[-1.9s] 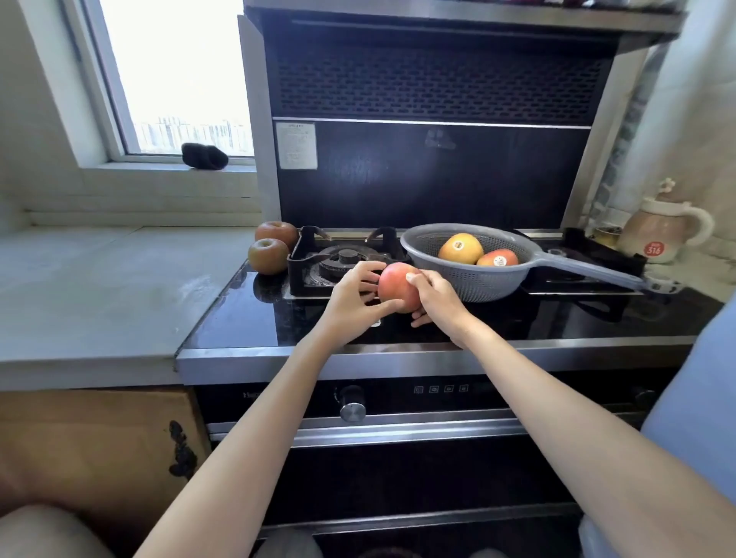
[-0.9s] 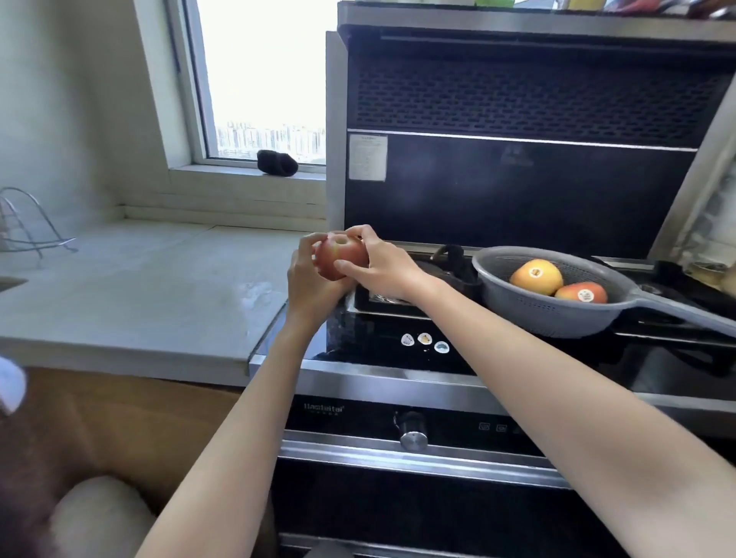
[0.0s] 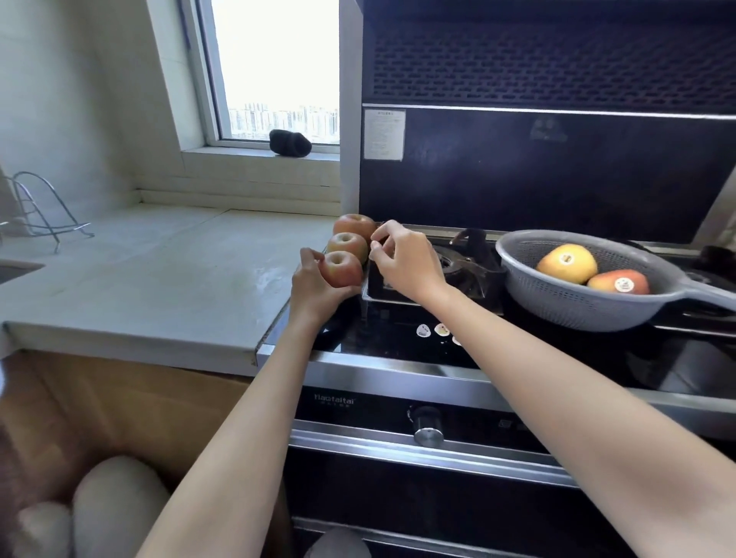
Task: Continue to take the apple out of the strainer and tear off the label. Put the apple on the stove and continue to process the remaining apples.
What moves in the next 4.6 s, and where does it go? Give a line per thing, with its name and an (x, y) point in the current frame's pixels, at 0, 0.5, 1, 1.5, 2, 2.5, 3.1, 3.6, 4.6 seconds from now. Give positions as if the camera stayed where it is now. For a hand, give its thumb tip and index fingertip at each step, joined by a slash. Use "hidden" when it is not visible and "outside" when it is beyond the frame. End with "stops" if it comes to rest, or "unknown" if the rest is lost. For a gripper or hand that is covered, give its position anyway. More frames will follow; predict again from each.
large yellow apple: (567, 265) (567, 265) (567, 265) (562, 272) (559, 265) (537, 230) (506, 240) (499, 283) (505, 308)
round sticker with orange mark: (566, 259) (566, 259) hidden hidden hidden (548, 226) (512, 239) (511, 260) (510, 301)
left hand: (361, 287)/(324, 262) (365, 242)/(352, 241) (521, 259)/(515, 255) (533, 266)/(526, 270) (534, 268)/(527, 269) (532, 266)/(525, 242) (517, 270)/(494, 214) (528, 314)/(504, 259) (515, 310)/(505, 287)
right hand: (374, 243)/(373, 243) (438, 249)/(436, 256) (535, 233)/(534, 239) (539, 265)/(558, 231) (550, 278)/(553, 250) (516, 237)/(549, 208) (480, 253)/(516, 211) (507, 275)/(520, 252) (523, 289)/(512, 280)

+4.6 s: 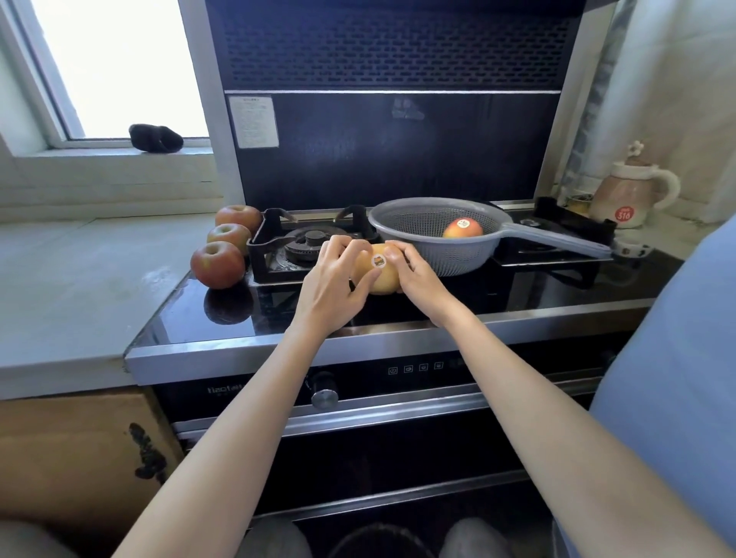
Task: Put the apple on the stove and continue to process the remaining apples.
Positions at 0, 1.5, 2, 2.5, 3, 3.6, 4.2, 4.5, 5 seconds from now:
round sticker with orange mark: (378, 261) (370, 263) (370, 261) (370, 259) (369, 262) (369, 261) (365, 261) (336, 273) hidden
left hand: (379, 268)/(369, 249) (369, 268)/(363, 258) (369, 271)/(365, 256) (369, 264)/(359, 255) (362, 255)/(356, 255) (360, 256)/(356, 256) (355, 255)/(354, 256) (327, 259)/(332, 268) (324, 290)/(329, 303)

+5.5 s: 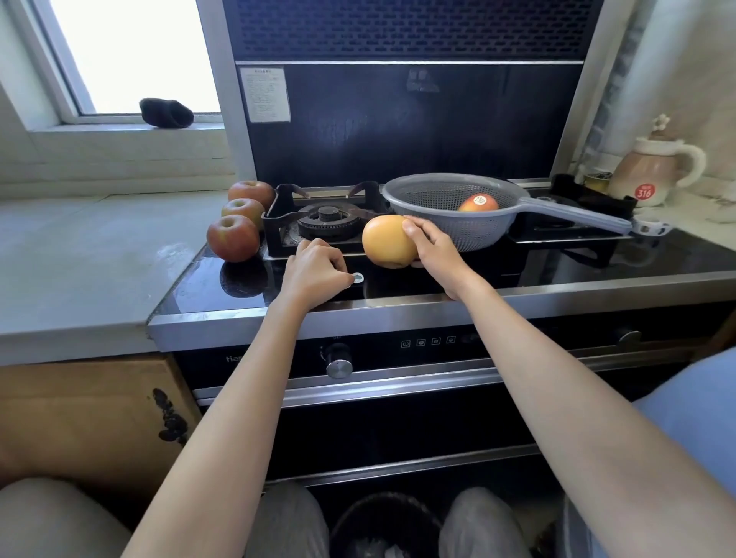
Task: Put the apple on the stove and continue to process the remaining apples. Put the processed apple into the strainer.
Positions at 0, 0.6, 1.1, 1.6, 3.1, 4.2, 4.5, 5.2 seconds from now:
large yellow apple: (389, 242) (389, 240) (351, 223) (249, 251) (229, 262) stops
small red-orange apple: (478, 205) (478, 205) (478, 205) (478, 205) (478, 205) (449, 199) (431, 161) (379, 180)
round white sticker: (480, 199) (480, 199) (480, 199) (480, 199) (480, 199) (455, 190) (443, 153) (394, 179)
left hand: (347, 276)/(346, 277) (400, 249)/(375, 222) (367, 245)/(339, 200) (267, 274)/(242, 229) (384, 196)/(393, 194) (409, 210)/(400, 202) (408, 205)/(401, 202) (388, 180)/(367, 169)
right hand: (406, 221)/(402, 217) (405, 222)/(401, 217) (358, 213)/(367, 189) (246, 252)/(266, 220) (416, 161)/(418, 164) (432, 214)/(461, 188) (410, 179)/(438, 152) (358, 207)/(387, 167)

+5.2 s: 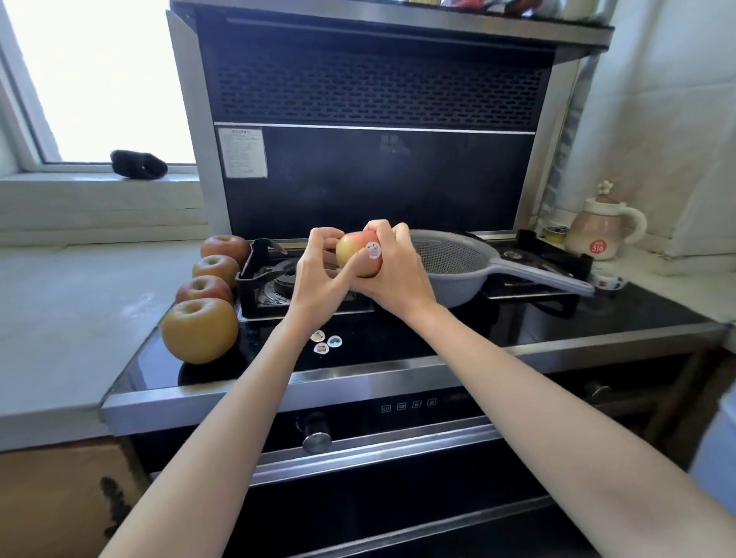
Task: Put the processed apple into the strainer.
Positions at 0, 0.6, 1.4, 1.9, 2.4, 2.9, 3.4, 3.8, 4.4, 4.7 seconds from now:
small red-orange apple: (359, 253) (366, 308) stops
round white sticker: (373, 250) (368, 303) (366, 300) (365, 301) (364, 301) (359, 299) stops
left hand: (367, 249)/(345, 237) (367, 295)/(364, 285) (367, 306)/(370, 288) (364, 310)/(364, 298) (365, 307)/(362, 296) (346, 301)/(353, 299) (355, 297)/(354, 297) (353, 297)/(354, 295) (347, 295)/(350, 295) (352, 296)/(348, 297)
right hand: (337, 273)/(365, 234) (357, 316)/(367, 280) (376, 300)/(376, 287) (375, 299)/(376, 286) (375, 300)/(376, 287) (371, 301)/(377, 291) (373, 302)/(378, 294) (370, 304)/(378, 294) (368, 311)/(377, 294) (366, 311)/(377, 294)

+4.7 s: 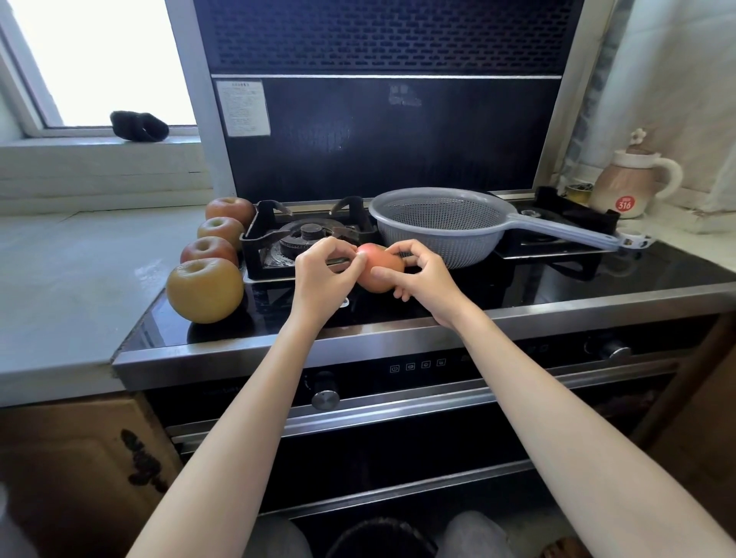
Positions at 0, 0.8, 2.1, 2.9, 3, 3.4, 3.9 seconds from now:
right hand: (373, 270)/(385, 253) (383, 254)/(384, 247) (387, 248)/(385, 250) stops

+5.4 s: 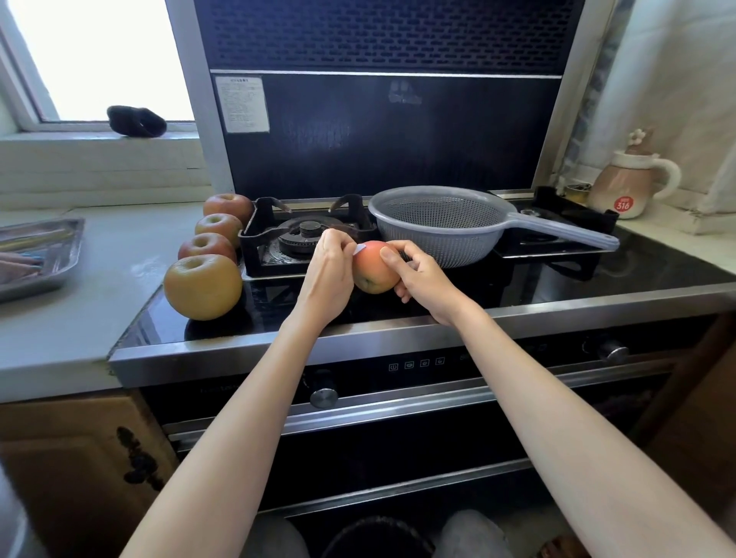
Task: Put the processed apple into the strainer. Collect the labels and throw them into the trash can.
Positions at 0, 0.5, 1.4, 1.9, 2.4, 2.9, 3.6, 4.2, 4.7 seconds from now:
small red-orange apple: (375, 267) (376, 266) (377, 265) (377, 267) (381, 200) (416, 185) (414, 221) stops
round white sticker: (359, 247) (330, 246) (350, 312) stops
left hand: (350, 244)/(352, 251) (319, 242)/(320, 249) (343, 309)/(344, 312) (345, 281)/(346, 288) (368, 191)/(361, 179) (398, 219)/(396, 209) (410, 237)/(405, 229) (355, 221)/(363, 210) (218, 240)/(234, 227)
right hand: (383, 248)/(380, 248) (386, 247)/(381, 250) (386, 245)/(383, 248) (384, 247)/(383, 251) (386, 191)/(388, 182) (409, 187)/(420, 173) (403, 226)/(418, 224) (379, 182)/(377, 183) (266, 250)/(267, 240)

